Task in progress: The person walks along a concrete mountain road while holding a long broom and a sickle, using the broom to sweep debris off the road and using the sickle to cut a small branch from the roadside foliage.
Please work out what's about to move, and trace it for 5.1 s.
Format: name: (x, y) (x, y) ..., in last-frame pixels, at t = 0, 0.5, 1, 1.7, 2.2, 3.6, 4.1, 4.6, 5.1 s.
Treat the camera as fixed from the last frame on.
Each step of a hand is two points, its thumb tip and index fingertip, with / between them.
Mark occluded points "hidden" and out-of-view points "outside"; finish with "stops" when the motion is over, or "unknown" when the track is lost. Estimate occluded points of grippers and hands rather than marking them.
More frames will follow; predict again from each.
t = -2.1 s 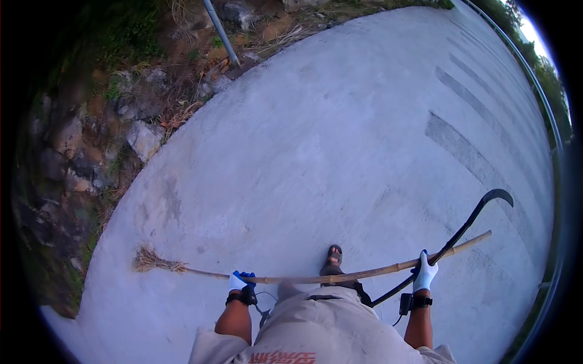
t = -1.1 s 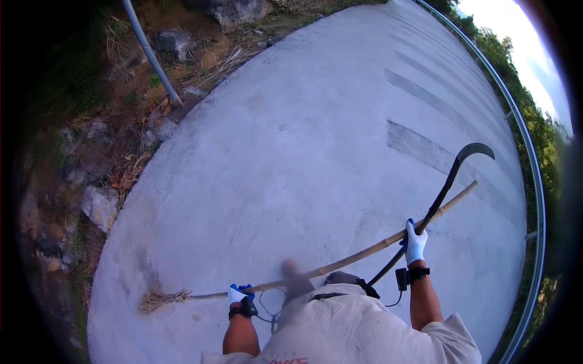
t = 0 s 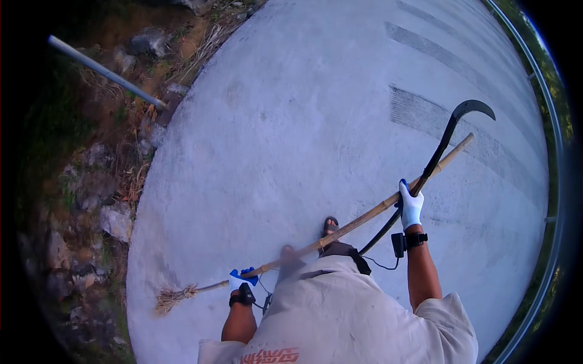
long bamboo broom: (314, 247) (321, 218) (309, 171) (304, 186) (311, 179) (377, 155) (400, 130) (406, 99) (424, 95)
long-handled black sickle: (430, 168) (433, 147) (456, 177) (410, 115) (402, 98) (463, 128) (486, 129) (486, 131) (485, 89)
left hand: (235, 270)/(240, 272) (243, 241)/(249, 243) (254, 160)/(259, 165) (245, 213)/(250, 214) (250, 217)/(254, 218) (292, 167)/(296, 171) (322, 127)/(327, 132) (339, 76)/(343, 78) (357, 99)/(362, 100)
right hand: (402, 181)/(403, 188) (404, 159)/(406, 166) (438, 170)/(435, 178) (391, 124)/(393, 132) (380, 111)/(382, 119) (448, 130)/(448, 136) (470, 124)/(468, 129) (472, 126)/(468, 131) (473, 87)/(472, 92)

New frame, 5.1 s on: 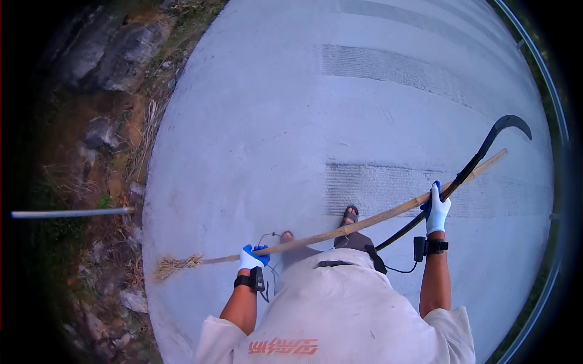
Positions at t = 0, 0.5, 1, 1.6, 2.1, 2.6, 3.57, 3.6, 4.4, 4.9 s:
long bamboo broom: (328, 236) (344, 195) (308, 148) (344, 147) (353, 119) (341, 97) (311, 88) (310, 89) (317, 80) (329, 70)
long-handled black sickle: (460, 179) (443, 86) (456, 84) (420, 56) (379, 15) (411, 10) (392, 20) (387, 18) (371, 4) (437, 56)
left hand: (249, 246)/(254, 249) (290, 234)/(291, 234) (264, 163)/(268, 164) (283, 203)/(288, 202) (307, 213)/(312, 210) (298, 148)/(299, 152) (258, 130)/(262, 129) (259, 134)/(263, 133) (264, 143)/(265, 145) (259, 82)/(261, 82)
right hand: (435, 183)/(433, 191) (424, 92)/(426, 101) (441, 77)/(441, 87) (405, 63)/(407, 71) (370, 29)/(377, 38) (396, 16)/(399, 23) (379, 28)/(383, 36) (374, 26)/(379, 34) (356, 14)/(361, 22) (417, 56)/(414, 64)

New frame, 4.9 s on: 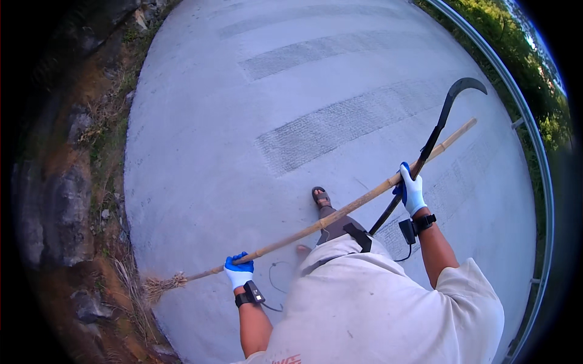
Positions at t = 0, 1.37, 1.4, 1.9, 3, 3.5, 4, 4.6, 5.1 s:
long bamboo broom: (310, 229) (295, 161) (291, 156) (251, 113) (263, 78) (230, 59) (231, 53) (252, 40) (244, 32)
long-handled black sickle: (424, 155) (346, 43) (346, 41) (386, 45) (280, 3) outside (316, 1) outside outside
left hand: (230, 256)/(233, 259) (247, 240)/(249, 241) (243, 232)/(245, 233) (199, 145)/(202, 146) (239, 168)/(241, 166) (200, 99)/(202, 98) (196, 78)/(198, 77) (216, 101)/(219, 97) (214, 93)/(218, 92)
right hand: (403, 165)/(400, 174) (329, 63)/(332, 69) (331, 60)/(334, 66) (364, 49)/(364, 56) (271, 16)/(276, 20) outside/(295, 0) (306, 8)/(308, 13) (268, 3)/(272, 5) outside

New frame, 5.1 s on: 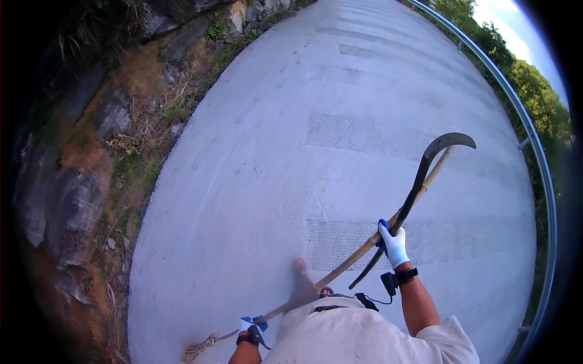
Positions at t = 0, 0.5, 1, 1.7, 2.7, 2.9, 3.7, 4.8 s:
long bamboo broom: (321, 284) (312, 246) (335, 228) (368, 182) (357, 129) (362, 141) (361, 131) (388, 117)
long-handled black sickle: (406, 207) (436, 216) (435, 195) (419, 116) (440, 103) (424, 94) (398, 70) (452, 110)
left hand: (248, 318)/(252, 319) (239, 242)/(240, 246) (250, 237)/(253, 238) (285, 245)/(291, 244) (303, 139)/(309, 140) (308, 170)/(312, 170) (303, 193)/(305, 193) (317, 120)/(320, 121)
right hand: (381, 224)/(381, 231) (413, 221)/(411, 229) (418, 198)/(416, 204) (408, 125)/(409, 132) (429, 107)/(428, 114) (415, 100)/(416, 106) (388, 77)/(391, 85) (441, 110)/(440, 116)

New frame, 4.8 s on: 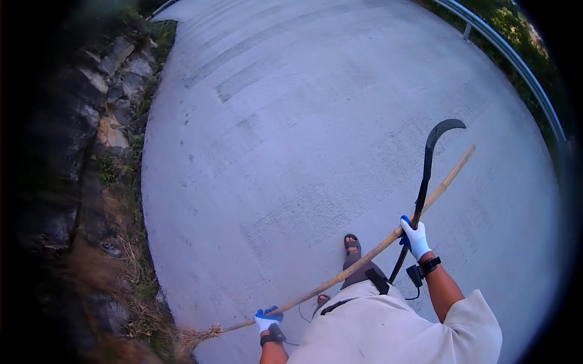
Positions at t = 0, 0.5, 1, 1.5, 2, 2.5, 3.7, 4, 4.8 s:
long bamboo broom: (330, 284) (320, 240) (303, 198) (290, 159) (297, 127) (291, 110) (265, 72) (261, 67) (233, 52)
long-handled black sickle: (420, 202) (346, 132) (361, 108) (374, 90) (327, 50) (316, 37) (291, 23) (269, 23) (267, 9)
left hand: (261, 309)/(265, 312) (275, 302)/(279, 299) (249, 247)/(253, 247) (235, 195)/(238, 195) (253, 204)/(257, 202) (258, 180)/(260, 179) (234, 124)/(237, 121) (241, 126)/(244, 123) (207, 87)/(208, 85)
right hand: (402, 219)/(403, 227) (341, 155)/(348, 162) (345, 123)/(350, 131) (358, 103)/(360, 109) (320, 63)/(325, 68) (307, 51)/(311, 54) (285, 33)/(287, 35) (264, 32)/(267, 33) (260, 18)/(262, 19)

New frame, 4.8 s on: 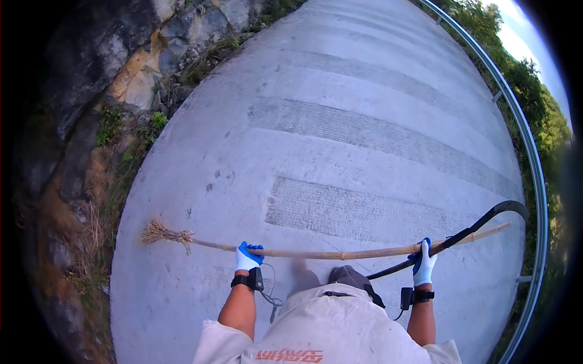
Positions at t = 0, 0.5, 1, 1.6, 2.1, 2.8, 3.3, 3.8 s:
long bamboo broom: (323, 256) (323, 239) (328, 233) (302, 194) (308, 163) (349, 125) (345, 104) (350, 91)
long-handled black sickle: (451, 240) (441, 204) (383, 138) (380, 119) (411, 137) (394, 81) (399, 63) (413, 70)
left hand: (245, 242)/(248, 247) (244, 245)/(248, 249) (265, 296)/(268, 299) (237, 218)/(239, 220) (244, 172)/(246, 174) (280, 148)/(283, 148) (282, 130)/(284, 131) (294, 111)/(295, 113)
right hand: (426, 240)/(424, 243) (416, 203)/(416, 205) (368, 156)/(370, 163) (362, 131)/(365, 139) (397, 138)/(398, 145) (386, 88)/(388, 94) (388, 67)/(389, 73) (403, 71)/(403, 76)

